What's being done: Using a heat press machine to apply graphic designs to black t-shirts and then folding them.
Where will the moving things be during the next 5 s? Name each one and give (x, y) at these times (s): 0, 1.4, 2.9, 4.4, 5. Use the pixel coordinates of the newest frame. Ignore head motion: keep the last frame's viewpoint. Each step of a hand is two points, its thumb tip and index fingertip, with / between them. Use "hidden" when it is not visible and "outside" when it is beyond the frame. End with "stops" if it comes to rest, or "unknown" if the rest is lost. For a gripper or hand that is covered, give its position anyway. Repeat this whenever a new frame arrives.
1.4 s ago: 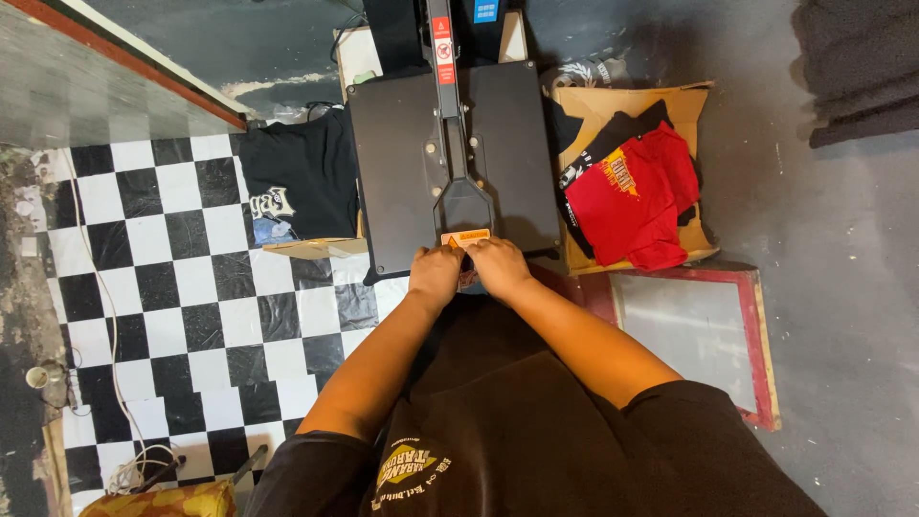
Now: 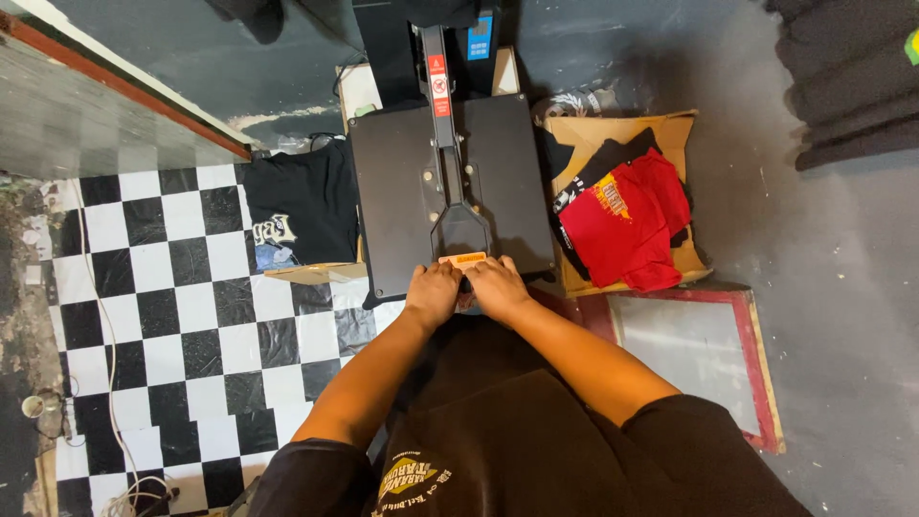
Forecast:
black heat press top plate with lever handle: (451, 194) (449, 49) (372, 399) stops
black t-shirt with white woman-and-rifle print: hidden (444, 228) (431, 273) (437, 243) (437, 246)
left hand: (449, 288)/(454, 277) outside (431, 287)/(429, 269) (360, 306)/(350, 310) (341, 311)/(346, 314)
right hand: (477, 282)/(469, 275) outside (437, 296)/(428, 273) (526, 283)/(539, 276) (544, 279)/(540, 278)

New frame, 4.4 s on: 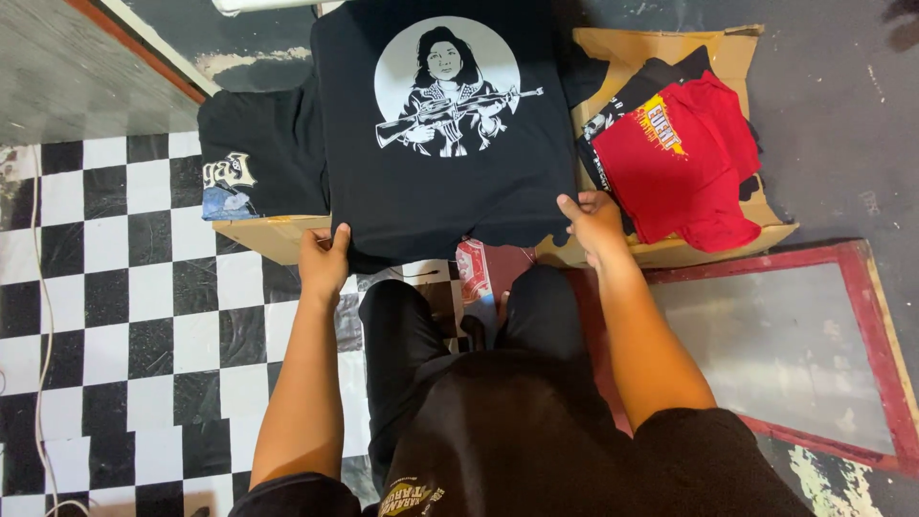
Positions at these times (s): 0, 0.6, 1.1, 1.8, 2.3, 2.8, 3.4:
black t-shirt with white woman-and-rifle print: (445, 122) (446, 127) (455, 143) (455, 162) (461, 177) (455, 187) (449, 197)
left hand: (347, 227)/(335, 235) (321, 225)/(328, 237) (319, 243)/(326, 234) (330, 245)/(336, 235) (335, 251)/(351, 251) (296, 239)/(315, 225) (283, 244)/(274, 243)
right hand: (560, 197)/(575, 196) (582, 198)/(575, 203) (650, 171)/(639, 149) (600, 212)/(585, 210) (626, 212)/(615, 184) (633, 200)/(630, 196) (609, 213)/(608, 209)

